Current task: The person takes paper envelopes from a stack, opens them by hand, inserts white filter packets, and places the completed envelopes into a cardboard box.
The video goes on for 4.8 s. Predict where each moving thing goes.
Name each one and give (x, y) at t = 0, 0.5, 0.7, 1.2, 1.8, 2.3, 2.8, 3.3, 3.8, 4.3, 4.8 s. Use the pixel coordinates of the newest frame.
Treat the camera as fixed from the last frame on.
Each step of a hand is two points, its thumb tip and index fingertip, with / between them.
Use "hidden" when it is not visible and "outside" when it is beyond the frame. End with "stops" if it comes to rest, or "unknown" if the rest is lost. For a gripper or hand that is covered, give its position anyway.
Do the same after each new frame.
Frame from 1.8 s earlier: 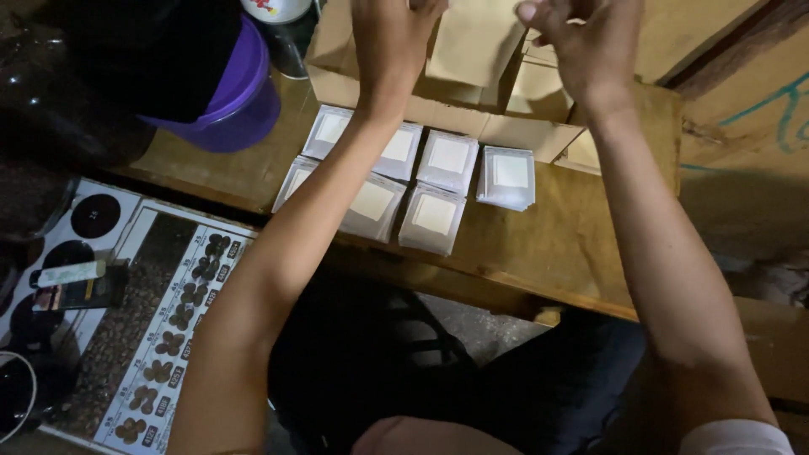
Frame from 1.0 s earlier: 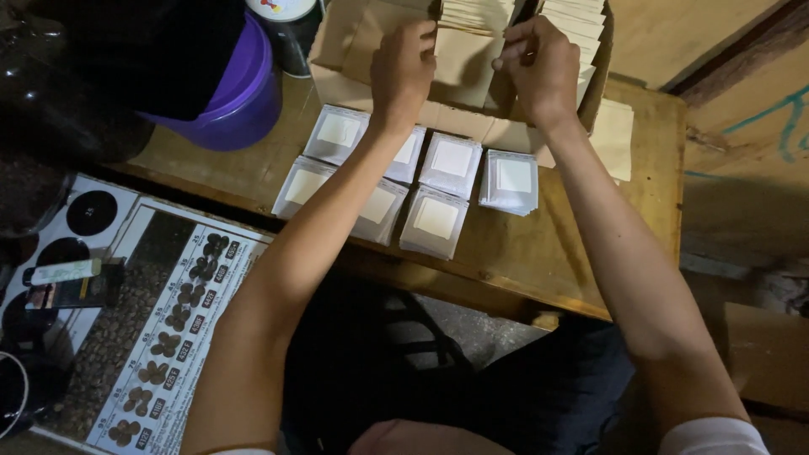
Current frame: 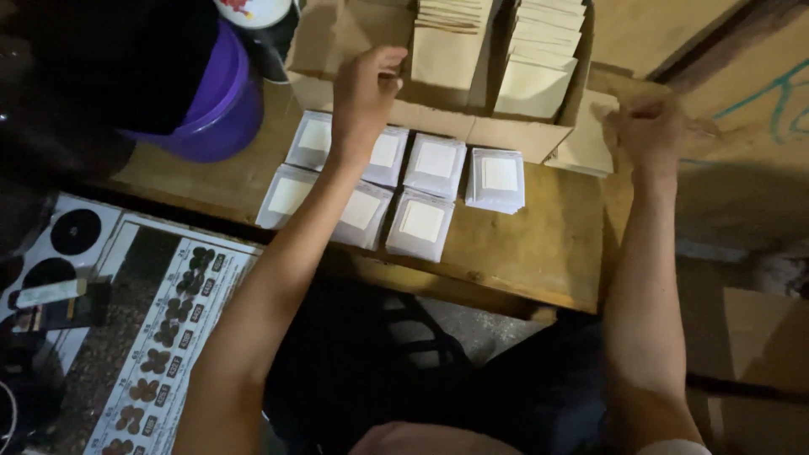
tan paper envelope: (589, 133) (622, 134) (666, 98) (690, 76) (565, 93) (532, 106) (521, 107) (526, 100) (521, 98) (507, 109) (493, 124)
left hand: (401, 80)/(410, 51) (413, 81)/(417, 58) (429, 75)/(435, 55) (532, 143)/(529, 109) (475, 122)/(467, 120) (449, 130)/(442, 131) (454, 135)/(449, 135) (445, 122)/(441, 136) (441, 117)/(441, 128) (447, 122)/(444, 129) (432, 112)/(435, 125)
right hand: (608, 106)/(630, 108) (641, 111)/(659, 127) (684, 96)/(696, 91) (704, 100)/(727, 104) (550, 112)/(556, 101) (522, 128)/(553, 104) (519, 131)/(542, 116) (525, 124)/(531, 124) (529, 130)/(524, 114) (524, 152)/(515, 118) (523, 170)/(504, 138)

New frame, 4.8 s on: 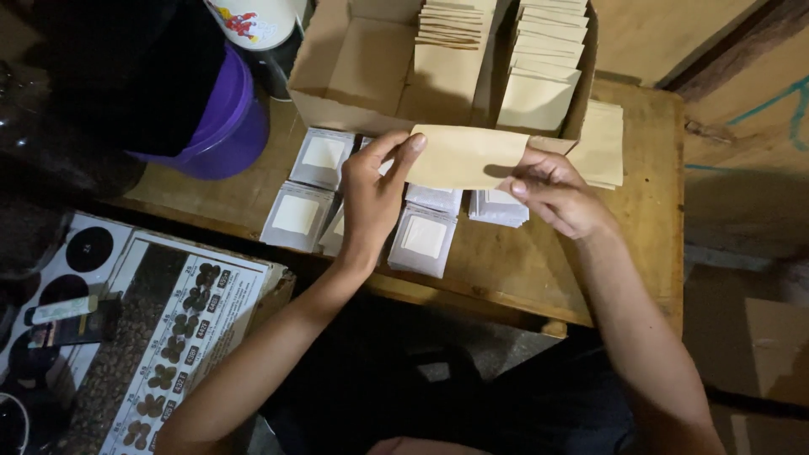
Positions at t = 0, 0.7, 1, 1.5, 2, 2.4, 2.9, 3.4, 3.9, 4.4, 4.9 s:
tan paper envelope: (468, 158) (476, 114) (425, 147) (388, 142) (380, 148) (371, 151) (373, 155) (396, 165) (407, 168) (408, 169) (419, 180)
white filter packet: (499, 201) (499, 201) (499, 201) (499, 201) (499, 201) (497, 194) (516, 195) (493, 193) (483, 192) (474, 193) hidden
left hand: (418, 136)/(424, 147) (427, 136)/(371, 101) (464, 170)/(381, 107) (417, 130)/(331, 107) (397, 127)/(326, 118) (384, 137)/(323, 129) (386, 137)/(332, 133) (415, 149)/(351, 132) (424, 159)/(358, 142) (419, 159)/(358, 141) (427, 167)/(376, 148)
right hand: (518, 186)/(499, 153) (515, 197)/(501, 126) (449, 242)/(448, 163) (480, 177)/(479, 169) (503, 185)/(524, 181) (490, 208)/(533, 185) (499, 203)/(520, 194) (482, 200)/(494, 192) (459, 200)/(476, 183) (462, 194)/(493, 172) (453, 201)/(496, 152)

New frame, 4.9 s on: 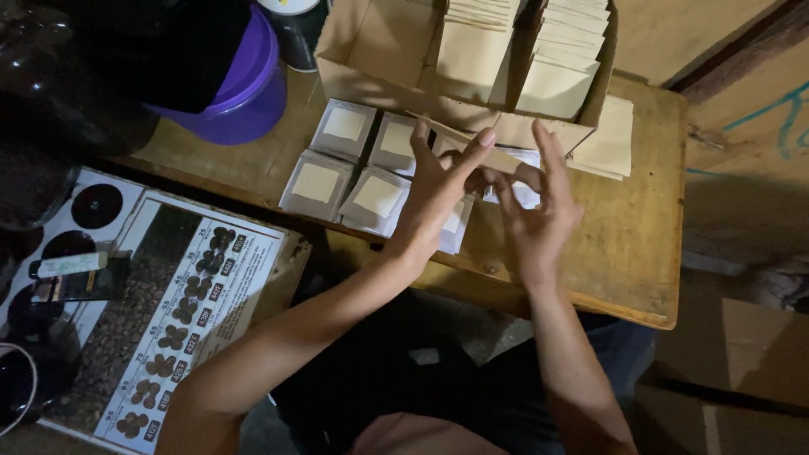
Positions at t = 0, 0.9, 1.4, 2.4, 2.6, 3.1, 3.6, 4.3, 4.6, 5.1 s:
tan paper envelope: (468, 144) (572, 85) (522, 24) (473, 67) (474, 66) (473, 65) (474, 66) (474, 57) stops
tan paper envelope: (608, 138) (608, 138) (608, 138) (608, 138) (608, 138) (608, 138) (608, 138) (608, 138) (608, 138) (632, 135)
left hand: (495, 121)/(420, 114) (489, 158)/(490, 140) (435, 69)/(427, 41) (441, 75)/(437, 76) (439, 74)/(438, 76) (439, 73)/(439, 77) (438, 73)/(436, 78) (460, 45)/(451, 45) (443, 50)/(450, 5) (490, 91)/(498, 69)
right hand: (494, 169)/(546, 120) (601, 104)/(608, 87) (551, 25)/(563, 43) (502, 75)/(505, 59) (499, 74)/(512, 55) (505, 73)/(515, 53) (501, 72)/(521, 49) (663, 38)/(649, 38) (685, 97)/(704, 96) (630, 135)/(664, 135)

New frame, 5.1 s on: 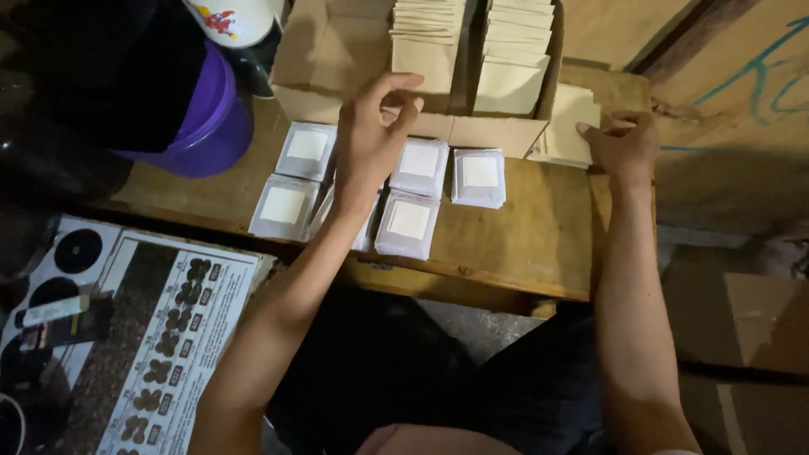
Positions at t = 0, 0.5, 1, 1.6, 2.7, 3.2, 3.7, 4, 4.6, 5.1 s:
tan paper envelope: (569, 125) (597, 104) (563, 52) (435, 85) (439, 90) (444, 84) (445, 93) (443, 102) (450, 74) (401, 92)
left hand: (418, 100)/(422, 79) (415, 104)/(419, 85) (459, 127)/(449, 93) (423, 102)/(416, 113) (419, 103)/(416, 113) (423, 96)/(408, 131) (429, 120)/(396, 145) (426, 105)/(394, 143) (419, 103)/(397, 74) (424, 113)/(374, 68)
right hand: (582, 124)/(617, 119) (614, 107)/(623, 121) (551, 104)/(591, 65) (482, 94)/(506, 57) (482, 109)/(495, 91) (494, 107)/(497, 108) (492, 122)/(488, 105) (500, 116)/(491, 112) (500, 108)/(494, 107) (440, 164)/(440, 119)

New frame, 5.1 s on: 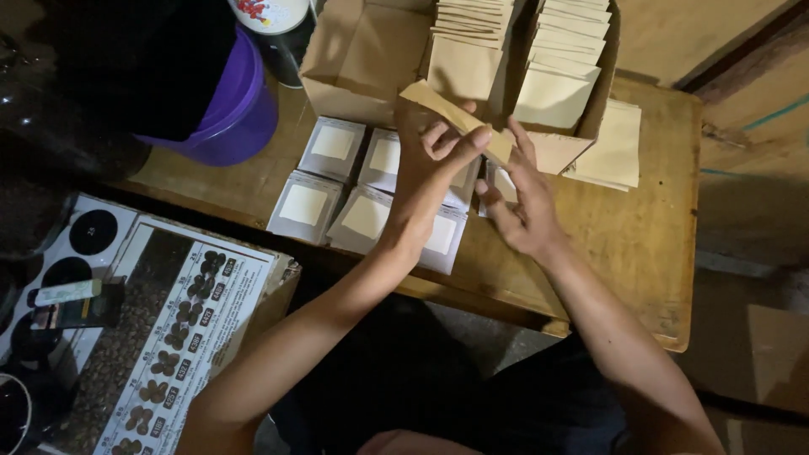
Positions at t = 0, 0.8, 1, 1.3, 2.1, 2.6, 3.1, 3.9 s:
tan paper envelope: (458, 121) (425, 108) (420, 106) (423, 114) (417, 122) (434, 138) (454, 148) (468, 161)
white filter packet: (501, 187) (501, 187) (501, 187) (507, 193) (535, 186) (533, 180) (525, 189) hidden
left hand: (477, 142)/(419, 80) (454, 111)/(390, 87) (431, 107)/(404, 78) (439, 113)/(398, 84) (430, 115)/(376, 95) (449, 117)/(401, 111) (479, 137)/(408, 113) (481, 144)/(423, 136)
right hand: (480, 188)/(485, 142) (533, 133)/(544, 117) (536, 156)/(550, 156) (497, 206)/(544, 190) (554, 192)/(567, 191) (530, 188)/(559, 180) (519, 185)/(527, 178) (492, 187)/(537, 144)

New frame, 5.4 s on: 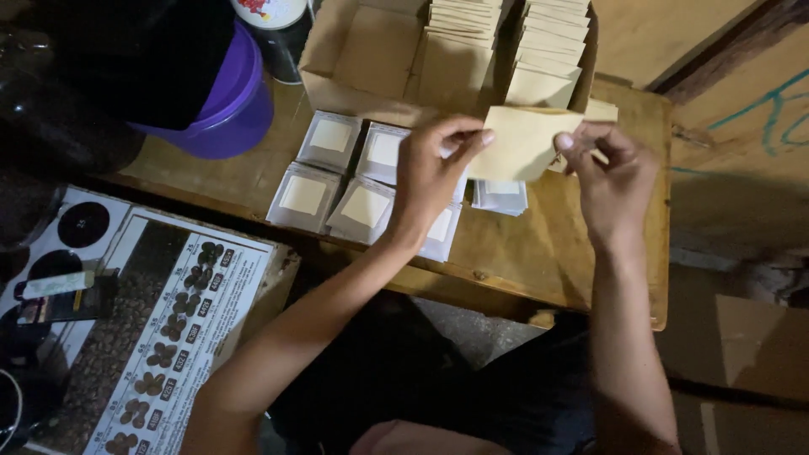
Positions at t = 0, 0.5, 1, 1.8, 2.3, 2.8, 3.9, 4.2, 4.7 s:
tan paper envelope: (521, 143) (482, 62) (456, 88) (455, 89) (468, 73) stops
tan paper envelope: (602, 114) (602, 114) (602, 114) (602, 114) (602, 114) (604, 143) (542, 116) (527, 104) (508, 90)
left hand: (494, 137)/(485, 126) (434, 59)/(444, 32) (417, 87)/(418, 92) (416, 82)/(423, 73) (423, 84)/(416, 53) (437, 100)/(438, 72) (500, 140)/(494, 128) (478, 122)/(469, 127) (458, 100)/(428, 128)
right hand: (559, 135)/(568, 135) (519, 53)/(522, 52) (493, 87)/(498, 69) (495, 79)/(512, 64) (665, 70)/(676, 64) (606, 137)/(636, 135) (530, 142)/(547, 125) (560, 97)/(562, 101) (530, 103)/(565, 84)

